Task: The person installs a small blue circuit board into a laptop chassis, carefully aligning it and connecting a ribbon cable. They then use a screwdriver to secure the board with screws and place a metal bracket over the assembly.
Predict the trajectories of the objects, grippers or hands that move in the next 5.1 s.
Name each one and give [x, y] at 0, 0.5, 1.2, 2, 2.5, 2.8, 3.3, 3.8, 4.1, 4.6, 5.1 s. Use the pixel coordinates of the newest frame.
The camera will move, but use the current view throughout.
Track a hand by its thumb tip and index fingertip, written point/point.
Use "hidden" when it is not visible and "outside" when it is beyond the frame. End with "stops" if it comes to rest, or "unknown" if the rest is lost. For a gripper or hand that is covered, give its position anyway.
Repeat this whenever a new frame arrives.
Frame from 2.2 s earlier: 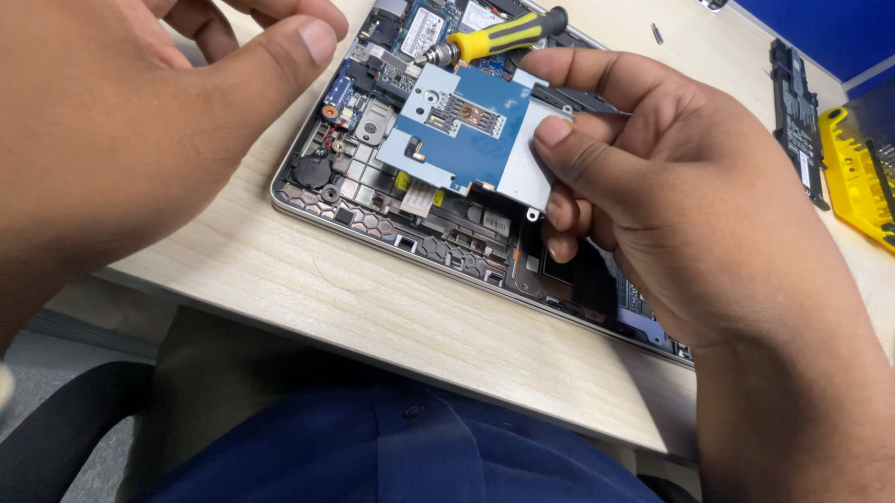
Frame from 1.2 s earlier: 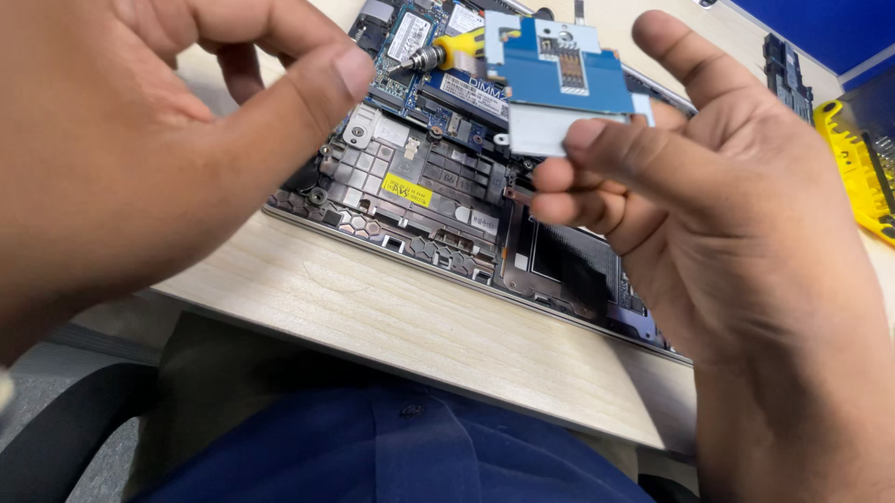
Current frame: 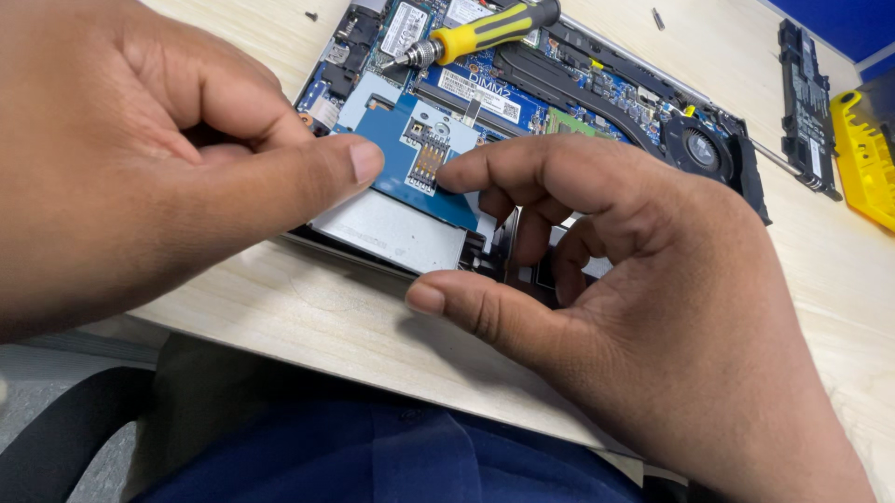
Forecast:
blue circuit board with metal plate: [408, 175] [418, 192] [441, 151] [450, 165] [433, 172] [424, 173] [424, 185] [423, 185] [434, 174] [439, 162] [525, 86]
white ribbon cable with blue tip: [471, 112] [521, 155] [554, 187] [557, 230] [533, 232] [521, 239] [532, 239] [533, 237] [545, 225] [558, 200] [716, 91]
left hand: [356, 170]/[309, 204] [354, 144]/[319, 182] [409, 66]/[371, 116] outside/[318, 43] [294, 43]/[286, 61] [307, 61]/[291, 83] [302, 56]/[290, 81] [305, 55]/[284, 78] [305, 52]/[289, 75] [322, 75]/[308, 79] [399, 78]/[399, 97]
right hand: [424, 307]/[458, 202] [375, 338]/[452, 213] [556, 215]/[606, 52] [454, 250]/[540, 36] [436, 262]/[487, 96] [429, 274]/[482, 141] [440, 279]/[493, 173] [440, 276]/[499, 167] [445, 251]/[509, 164] [461, 217]/[529, 104] [564, 109]/outside

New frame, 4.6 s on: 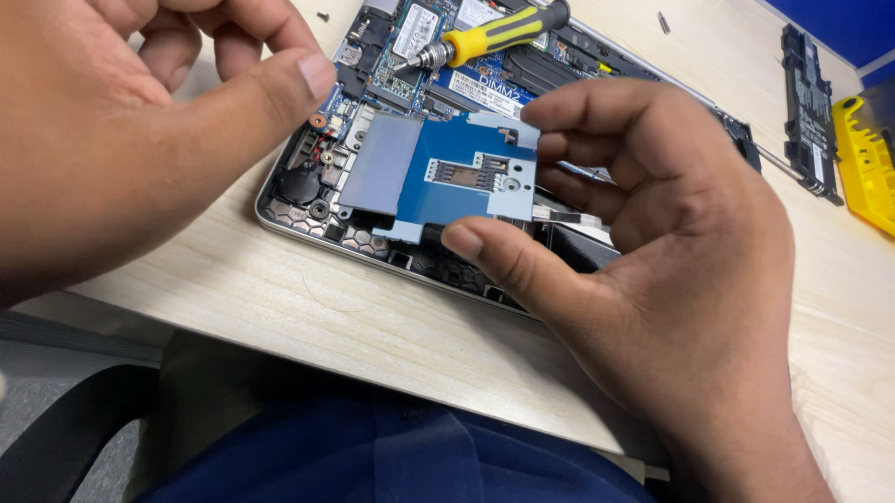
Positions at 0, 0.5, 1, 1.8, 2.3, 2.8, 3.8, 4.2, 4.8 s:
blue circuit board with metal plate: [441, 175] [534, 99] [523, 152] [446, 189] [466, 198] [475, 210] [456, 210] [448, 207] [441, 210]
white ribbon cable with blue tip: [566, 217] [744, 109] [531, 111] [244, 113] [339, 172] [359, 186] [324, 178] [327, 187] [315, 184]
left hand: [319, 81]/[304, 85] [399, 88]/[399, 106] [495, 81]/[477, 152] [393, 137]/[361, 36] [267, 59]/[283, 50] [290, 116]/[310, 93] [345, 223]/[337, 131] [359, 242]/[335, 161] [353, 226]/[330, 187]
right hand: [463, 232]/[537, 114] [577, 128]/outside [486, 213]/[643, 9] [465, 322]/[546, 44] [499, 307]/[506, 155] [526, 322]/[511, 190] [497, 308]/[488, 195] [494, 300]/[490, 182] [491, 318]/[491, 185]

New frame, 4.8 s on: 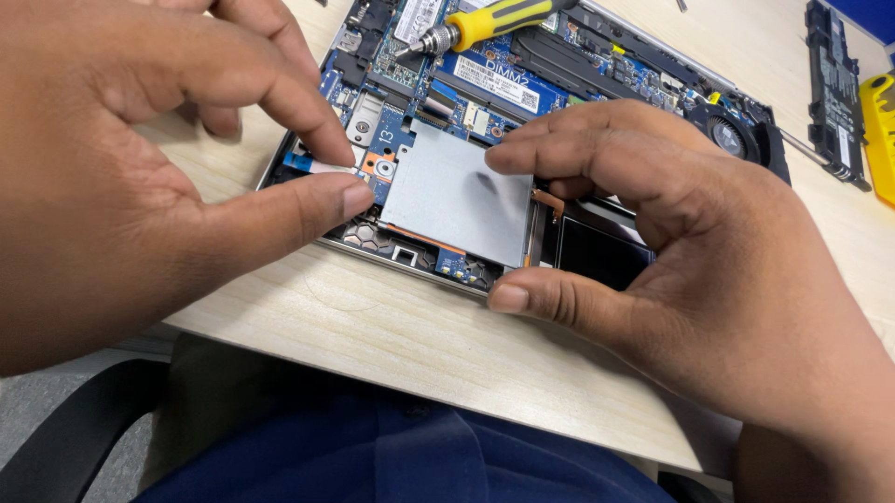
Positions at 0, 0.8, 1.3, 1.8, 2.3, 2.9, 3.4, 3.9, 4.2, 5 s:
blue circuit board with metal plate: [447, 193] [463, 154] [476, 189] [470, 193] [482, 194] [481, 199] [494, 197] [674, 278] [697, 299] [751, 293]
white ribbon cable with blue tip: [316, 166] [324, 135] [331, 163] [362, 180] [362, 174] hidden hidden [582, 269] [635, 272] [685, 277]
left hand: [357, 211]/[332, 170] [357, 179]/[343, 136] [380, 196]/[361, 169] [345, 134]/[356, 129] [378, 210]/[362, 163] [373, 190]/[370, 159] [385, 191]/[376, 161] [557, 224]/[558, 190] [573, 207]/[580, 185] [581, 205]/[582, 194]
right hand: [501, 305]/[500, 166] [513, 258]/[540, 71] [540, 285]/[554, 121] [526, 297]/[526, 142] [531, 287]/[569, 94] [527, 300]/[568, 92] [538, 296]/[602, 85] [722, 356]/[792, 206] [767, 369]/[854, 222] [767, 350]/[811, 232]

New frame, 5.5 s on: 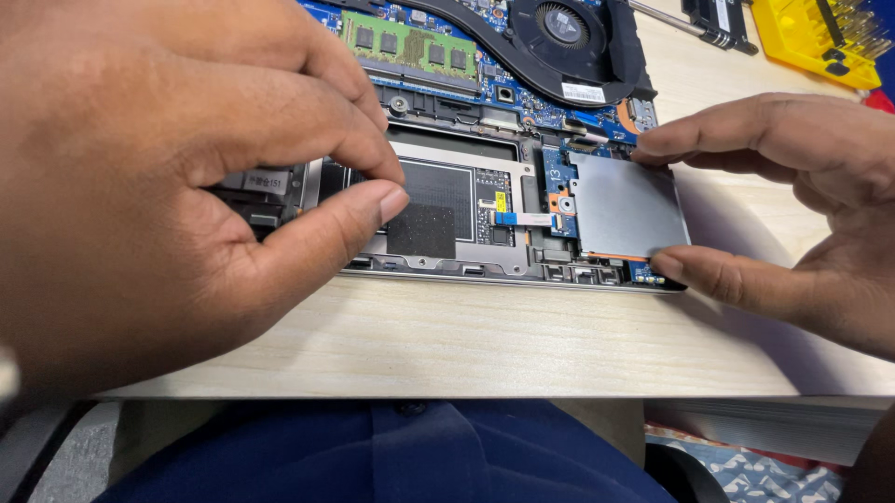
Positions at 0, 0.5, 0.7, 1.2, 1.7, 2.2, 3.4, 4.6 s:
white ribbon cable with blue tip: [526, 219] [525, 225] [522, 228] [518, 226] [518, 226] [505, 232] [512, 234] [511, 238]
left hand: [378, 198]/[366, 166] [376, 197]/[362, 183] [378, 198]/[364, 187] [378, 200]/[364, 185] [382, 204]/[359, 190] [372, 224]/[343, 203] [456, 234]/[482, 207] [483, 255]/[486, 209]
right hand: [661, 258]/[658, 154] [666, 264]/[658, 174] [670, 256]/[671, 160] [671, 191]/[680, 169] [647, 196]/[656, 187] [538, 246]/[531, 208] [530, 238]/[525, 208] [524, 259]/[530, 229]

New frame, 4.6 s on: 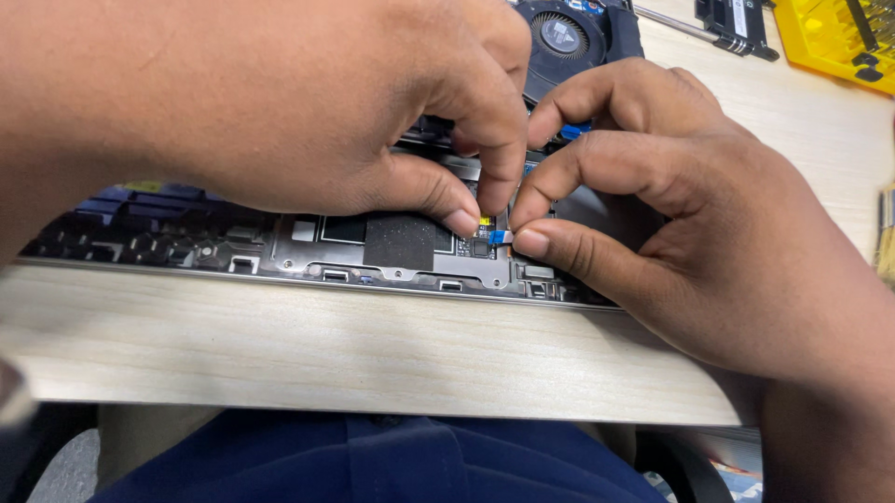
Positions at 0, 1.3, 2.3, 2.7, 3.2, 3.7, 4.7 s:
left hand: [477, 254]/[483, 209] [467, 242]/[457, 212] [441, 199]/[451, 178] [443, 229]/[465, 204] [446, 231]/[460, 201] [440, 221]/[446, 189] [435, 226]/[448, 196]
right hand: [518, 259]/[524, 230] [507, 244]/[529, 212] [538, 246]/[542, 211] [540, 248]/[538, 215] [536, 239]/[546, 215] [542, 241]/[532, 217] [533, 242]/[540, 218]

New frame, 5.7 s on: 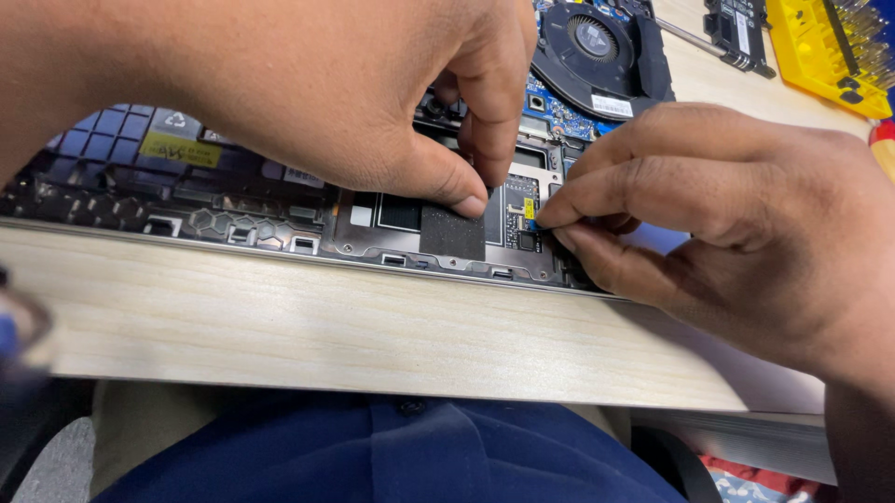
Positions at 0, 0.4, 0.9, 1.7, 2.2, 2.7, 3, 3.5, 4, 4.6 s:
left hand: [470, 220]/[475, 180] [477, 230]/[481, 201] [472, 221]/[467, 186] [462, 222]/[460, 180] [468, 232]/[478, 200] [462, 233]/[495, 210] [469, 237]/[491, 215] [470, 244]/[498, 224] [462, 226]/[476, 211] [452, 220]/[469, 199]
right hand: [560, 237]/[561, 208] [551, 247]/[553, 217] [554, 242]/[551, 215] [554, 244]/[546, 219] [557, 248]/[541, 220] [552, 223]/[558, 168] [567, 219]/[591, 140] [563, 244]/[554, 218] [565, 232]/[568, 206] [569, 244]/[577, 213]

